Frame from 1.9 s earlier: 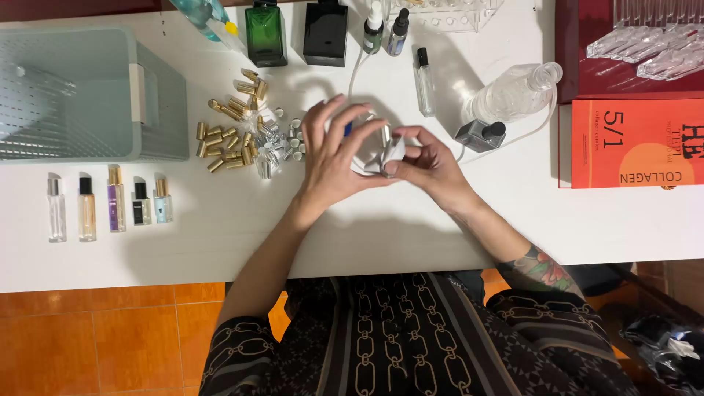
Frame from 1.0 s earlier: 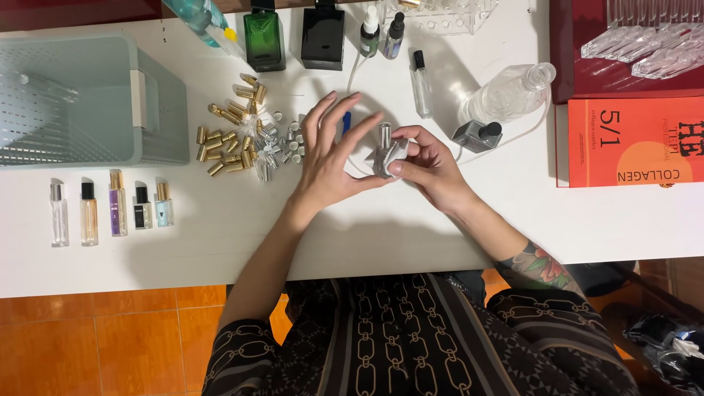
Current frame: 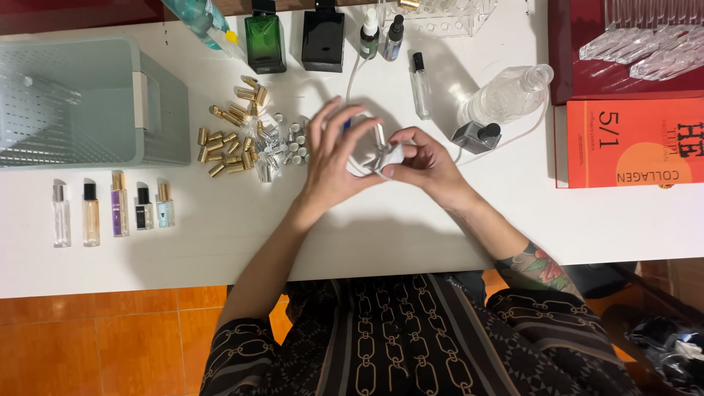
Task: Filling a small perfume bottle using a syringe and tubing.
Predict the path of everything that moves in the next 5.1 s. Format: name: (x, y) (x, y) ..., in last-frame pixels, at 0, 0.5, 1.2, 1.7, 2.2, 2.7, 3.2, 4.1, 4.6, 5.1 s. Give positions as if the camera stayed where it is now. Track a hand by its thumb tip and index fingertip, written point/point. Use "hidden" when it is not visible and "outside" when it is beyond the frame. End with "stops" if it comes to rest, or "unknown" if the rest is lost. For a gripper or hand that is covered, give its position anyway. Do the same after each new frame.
small clear glass perfume vial with silver top: (381, 148) (391, 160) (378, 144) (386, 158) (388, 159) (381, 153) (386, 163) (387, 162) (390, 162) (397, 162)
crumpled white wipe: (393, 156) (400, 147) (394, 153) (397, 153) (399, 148) (390, 158) (397, 149) (401, 136) (402, 141) (412, 132)
left hand: (392, 174)/(375, 122) (396, 185)/(388, 135) (396, 174)/(370, 115) (394, 188)/(387, 131) (393, 182)/(389, 130) (389, 185)/(386, 132) (391, 193)/(391, 136) (397, 190)/(391, 130) (394, 188)/(390, 132) (403, 199)/(395, 134)
right hand: (389, 172)/(390, 146) (396, 159)/(400, 139) (397, 165)/(394, 146) (393, 165)/(400, 146) (394, 159)/(401, 144) (387, 167)/(399, 152) (394, 159)/(401, 146) (399, 142)/(395, 130) (397, 150)/(404, 134) (411, 136)/(406, 128)

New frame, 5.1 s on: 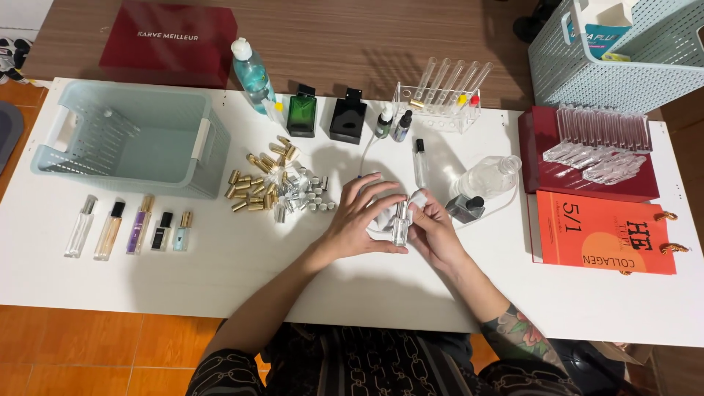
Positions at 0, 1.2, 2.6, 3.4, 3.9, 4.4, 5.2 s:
small clear glass perfume vial with silver top: (401, 223) (394, 216) (401, 215) (400, 221) (400, 224) (398, 223) (390, 215)
crumpled white wipe: (414, 202) (409, 199) (391, 215) (398, 205) (399, 208) (401, 212) (397, 215)
left hand: (405, 254)/(402, 199) (400, 241)/(393, 191) (408, 246)/(400, 189) (404, 246)/(394, 193) (403, 247)/(394, 199) (399, 242)/(398, 199) (394, 239)/(389, 193)
right hand: (412, 206)/(409, 200) (404, 204)/(412, 195) (414, 201)/(409, 200) (410, 206)/(407, 205) (411, 206)/(411, 200) (399, 216)/(409, 207) (394, 220)/(399, 209)

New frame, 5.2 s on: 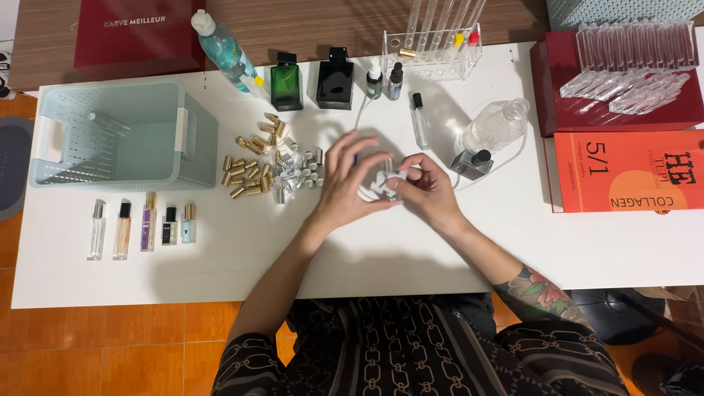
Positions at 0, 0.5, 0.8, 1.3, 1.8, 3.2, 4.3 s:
small clear glass perfume vial with silver top: (389, 178) (390, 177) (380, 166) (384, 169) (388, 171) (100, 88) hidden
crumpled white wipe: (397, 178) (397, 168) (389, 182) (383, 185) (379, 188) (372, 161) (598, 168)
clear tubing with blue roller clamp: (355, 160) (355, 160) (355, 160) (355, 160) (355, 160) (355, 160) (376, 150)
left hand: (396, 203)/(385, 155) (397, 195)/(384, 152) (389, 186)/(368, 148) (397, 193)/(371, 150) (379, 173)/(377, 161) (105, 93)/(93, 87) (391, 101)/(384, 90)
right hand: (394, 183)/(399, 171) (396, 180)/(405, 168) (388, 190)/(394, 177) (399, 183)/(406, 176) (411, 160)/(414, 154) (398, 153)/(400, 148) (566, 187)/(572, 174)

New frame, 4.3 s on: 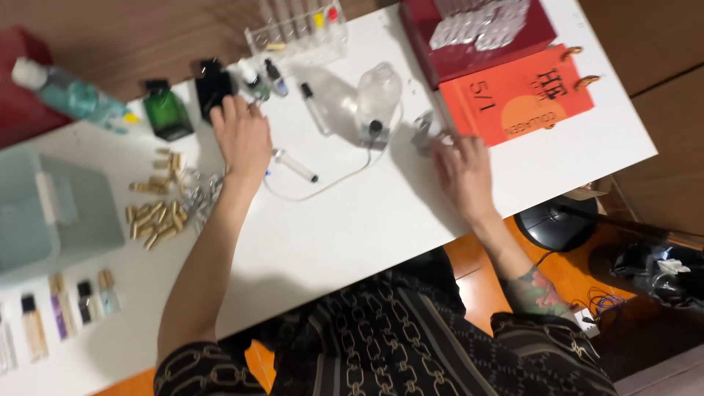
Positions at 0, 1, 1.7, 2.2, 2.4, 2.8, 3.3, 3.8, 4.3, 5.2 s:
crumpled white wipe: (427, 134) (399, 153) stops
clear plastic syringe: (296, 166) hidden (332, 122) (341, 113) (339, 118) (330, 134) (328, 145) (327, 146) (404, 96) (438, 65)
clear tubing with blue roller clamp: (267, 173) (244, 223) (197, 230) (212, 200) (213, 187) (225, 150) (237, 158) (244, 155) (224, 163) (248, 141)
left hand: (264, 121)/(253, 113) (254, 168)/(251, 160) (212, 178)/(218, 167) (220, 146)/(224, 134) (229, 144)/(227, 137) (237, 151)/(233, 144) (221, 150)/(232, 156) (221, 156)/(234, 156) (239, 148)/(246, 143) (244, 162)/(227, 85)
right hand: (439, 150)/(438, 137) (285, 186)/(285, 164) (323, 138)/(327, 108) (331, 132)/(316, 105) (318, 137)/(317, 108) (312, 150)/(308, 124) (311, 165)/(311, 138) (308, 163)/(309, 140) (385, 105)/(394, 87) (430, 62)/(438, 54)

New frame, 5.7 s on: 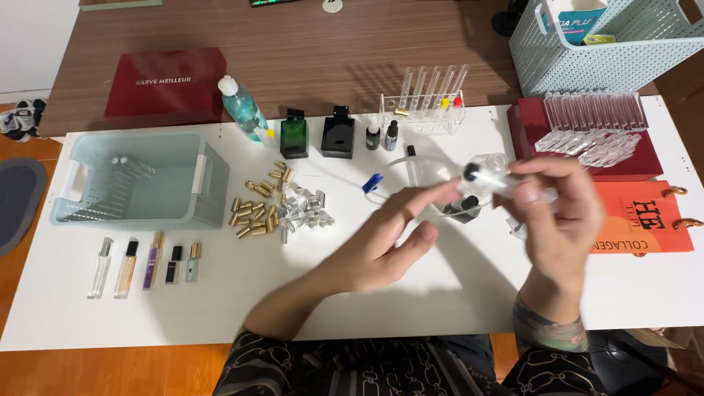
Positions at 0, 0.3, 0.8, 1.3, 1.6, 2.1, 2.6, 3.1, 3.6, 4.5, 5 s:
clear plastic syringe: (503, 183) (458, 203) (430, 193) (422, 198) (405, 186) (397, 195) (401, 196) (404, 196) (423, 179) (509, 125) (528, 153)
clear tubing with blue roller clamp: (373, 183) (343, 180) (343, 157) (350, 141) (337, 132) (335, 133) (337, 132) (338, 134) (341, 140) (398, 230) (432, 184)
left hand: (438, 230)/(456, 182) (394, 178)/(423, 186) (396, 174)/(437, 170) (391, 158)/(416, 186) (370, 147)/(396, 174) (358, 141)/(385, 171) (362, 139)/(390, 170) (366, 140)/(393, 170) (375, 135)/(416, 153) (413, 169)/(417, 144) (430, 188)/(426, 189)
right hand: (523, 184)/(523, 170) (461, 211)/(468, 195) (451, 221)/(445, 227) (431, 229)/(430, 234) (420, 240)/(424, 248) (416, 250)/(422, 259) (427, 254)/(417, 268) (428, 253)/(421, 267) (467, 238)/(464, 247) (535, 120)/(509, 129) (646, 143)/(535, 175)

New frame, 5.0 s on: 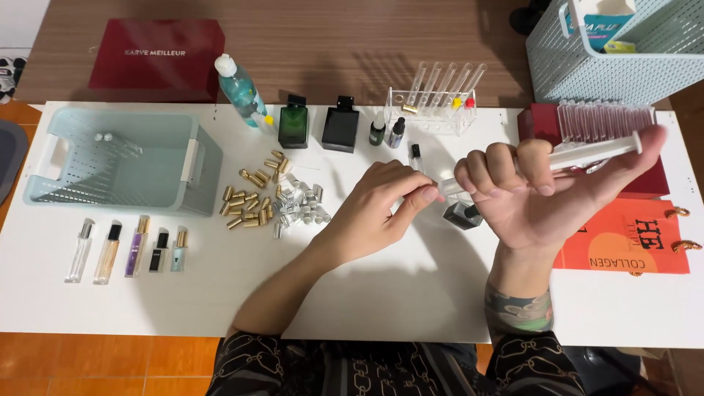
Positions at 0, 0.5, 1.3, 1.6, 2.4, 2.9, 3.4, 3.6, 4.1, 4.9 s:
clear plastic syringe: (539, 164) (538, 160) (458, 193) (416, 208) (433, 176) (604, 172) (635, 143) (622, 131) (582, 127) (655, 128)
clear tubing with blue roller clamp: (438, 191) (448, 195) (403, 233) (397, 210) (421, 192) (383, 198) (367, 185) (365, 193) (375, 225) (375, 225)
left hand: (436, 195)/(431, 196) (438, 193)/(436, 204) (345, 130)/(366, 149) (297, 114)/(327, 124) (409, 172)/(417, 173) (373, 172)/(391, 177) (361, 182)/(360, 164) (368, 195)/(358, 169) (372, 190)/(368, 170) (365, 176)/(367, 160)
right hand: (662, 163)/(545, 188) (646, 141)/(554, 187) (423, 206)/(436, 168) (400, 225)/(395, 200) (405, 179)/(414, 185) (647, 187)/(559, 171) outside/(629, 185) outside/(606, 167) (656, 105)/(586, 151) (665, 115)/(629, 118)

